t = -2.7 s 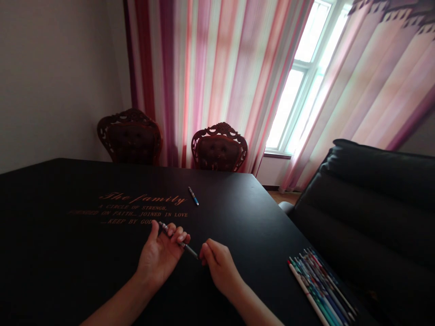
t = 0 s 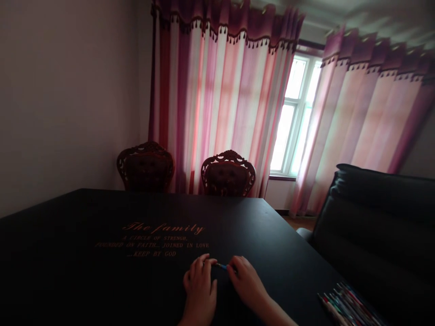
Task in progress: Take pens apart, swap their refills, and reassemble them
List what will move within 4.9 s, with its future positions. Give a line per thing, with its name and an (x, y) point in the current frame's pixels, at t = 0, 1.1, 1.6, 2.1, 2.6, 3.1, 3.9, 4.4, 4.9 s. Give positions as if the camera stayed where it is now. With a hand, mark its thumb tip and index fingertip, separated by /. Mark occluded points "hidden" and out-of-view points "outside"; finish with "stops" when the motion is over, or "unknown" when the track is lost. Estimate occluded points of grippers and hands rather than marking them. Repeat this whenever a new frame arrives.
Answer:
blue pen with patterned barrel: (216, 264) (235, 277) (233, 276) (217, 267) (211, 268) (212, 265) stops
blue pen grip: (224, 267) (247, 275) (251, 272) (261, 263) (249, 273) (254, 265) (247, 293) (246, 301) (247, 307)
black ink refill: hidden hidden hidden (248, 269) (231, 280) (223, 274) (232, 271) stops
white pen tip tube: hidden hidden hidden hidden hidden hidden (241, 306) (240, 316) (242, 322)
left hand: (210, 284)/(216, 264) (226, 277)/(225, 282) (225, 277)/(224, 282) (212, 271)/(215, 268) (209, 268)/(209, 266) (209, 278)/(209, 278) (245, 319)/(245, 289) outside/(241, 297) outside/(240, 301)
right hand: (228, 265)/(228, 274) (249, 272)/(249, 271) (247, 276)/(246, 272) (260, 256)/(259, 260) (247, 275)/(244, 271) (256, 262)/(253, 261) (248, 280)/(240, 283) (243, 286)/(238, 291) (243, 290)/(240, 297)

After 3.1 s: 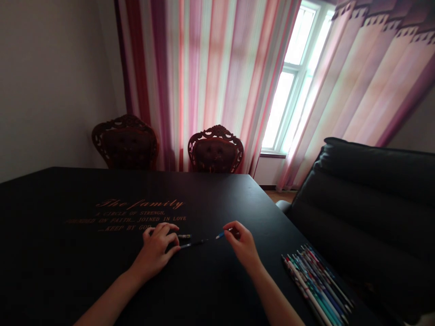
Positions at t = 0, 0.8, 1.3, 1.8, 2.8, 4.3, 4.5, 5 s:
blue pen grip: (222, 235) (204, 261) (203, 267) (202, 272) (201, 277) (198, 278) (198, 279) hidden
white pen tip tube: hidden (201, 271) (200, 279) (201, 283) (205, 265) (206, 261) (206, 261) (215, 241)
left hand: (179, 247)/(178, 247) (203, 281)/(208, 257) (202, 287)/(203, 263) (202, 293)/(203, 266) (202, 294)/(202, 271) (202, 293)/(202, 270) (202, 293)/(202, 270) (192, 281)/(196, 277)
right hand: (225, 232)/(223, 231) (211, 249)/(205, 252) (206, 254)/(203, 258) (205, 258)/(204, 263) (205, 257)/(204, 264) (206, 255)/(206, 257) (206, 253)/(206, 255) (219, 235)/(218, 237)

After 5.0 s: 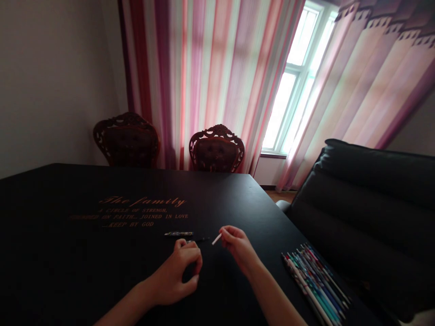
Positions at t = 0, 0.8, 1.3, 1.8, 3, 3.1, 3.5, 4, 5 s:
blue pen with patterned barrel: (179, 234) (179, 234) (181, 233) (176, 225) (167, 221) (167, 224) (174, 230) stops
blue pen grip: hidden hidden (189, 248) (189, 248) (189, 248) (189, 248) (189, 248) (189, 252) (192, 239)
white pen tip tube: (217, 238) (211, 239) (209, 252) (209, 239) (219, 233) (218, 236) (215, 233) (210, 239) (206, 239)
left hand: (195, 277)/(199, 272) (183, 287)/(181, 279) (177, 234)/(181, 232) (171, 226)/(174, 228) (170, 224)/(170, 219) (171, 226)/(170, 222) (169, 233)/(169, 232) (186, 252)/(196, 249) (195, 244)/(198, 238)
right hand: (221, 232)/(220, 235) (219, 238)/(218, 237) (217, 252)/(213, 244) (218, 243)/(216, 243) (226, 234)/(222, 233) (225, 237)/(221, 237) (221, 234)/(218, 234) (216, 235)/(214, 238) (214, 241)/(214, 238)

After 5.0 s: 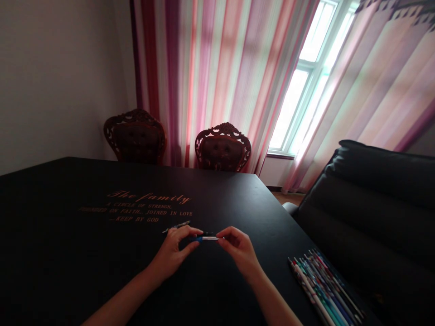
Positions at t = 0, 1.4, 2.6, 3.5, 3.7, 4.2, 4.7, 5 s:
blue pen grip: (198, 239) (198, 233) (207, 239) (207, 246) (210, 247) (207, 251) (201, 254) (200, 253)
left hand: (199, 242)/(202, 236) (194, 232)/(191, 232) (202, 243)/(197, 241) (206, 254)/(200, 253) (208, 256)/(203, 256) (204, 262)/(205, 255) stops
right hand: (219, 240)/(218, 238) (222, 236)/(221, 236) (225, 238)/(225, 231) (218, 242)/(221, 243) (221, 237)/(220, 237) (212, 245)/(211, 248) (204, 246)/(203, 249) (201, 247)/(202, 251)

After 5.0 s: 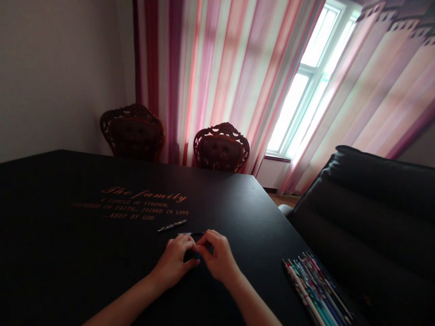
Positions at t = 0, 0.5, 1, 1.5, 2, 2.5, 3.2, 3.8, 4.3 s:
blue pen grip: (198, 255) (201, 240) (200, 245) (200, 249) (200, 251) (199, 253) (198, 254) (213, 236) (224, 228)
white pen tip tube: hidden (209, 239) (207, 246) (207, 248) hidden hidden hidden (206, 235) (218, 228)
left hand: (201, 262)/(200, 256) (199, 242)/(196, 242) (197, 245)/(193, 245) (198, 252)/(192, 253) (197, 253)/(193, 256) (197, 255)/(193, 257) (196, 256)/(193, 259) (185, 236)/(188, 231) (182, 232)/(182, 235)
right hand: (197, 248)/(198, 251) (213, 239)/(214, 240) (209, 247)/(213, 247) (208, 250)/(212, 249) (205, 253)/(210, 252) (203, 255)/(208, 254) (200, 256)/(205, 255) (218, 233)/(217, 237) (229, 226)/(227, 226)

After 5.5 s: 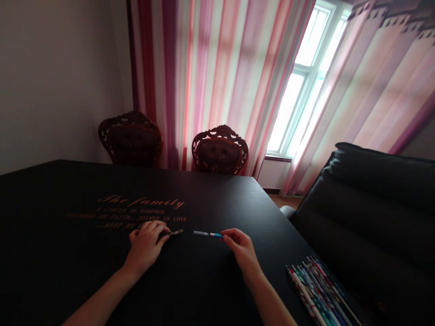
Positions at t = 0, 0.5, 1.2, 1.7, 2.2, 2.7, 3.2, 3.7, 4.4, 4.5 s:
blue pen with patterned barrel: (171, 234) (181, 237) (190, 247) (190, 245) (190, 245) (190, 245) (186, 242) (155, 236) (179, 266) (190, 278)
blue pen grip: (217, 235) (219, 236) (212, 243) (209, 244) (208, 246) (206, 244) (203, 252) (172, 242) (188, 279) (192, 289)
left hand: (167, 235)/(170, 233) (176, 240)/(179, 236) (185, 248)/(187, 246) (186, 247)/(187, 245) (186, 245)/(187, 242) (186, 244)/(187, 242) (180, 234)/(188, 233) (142, 218)/(142, 234) (167, 226)/(181, 244) (177, 231)/(197, 248)
right hand: (223, 235)/(222, 234) (224, 235)/(222, 234) (217, 244)/(216, 240) (215, 239)/(213, 253) (213, 241)/(213, 255) (210, 245)/(213, 250) (210, 241)/(211, 271) (213, 239)/(203, 265) (186, 267)/(184, 264) (189, 278)/(187, 274)

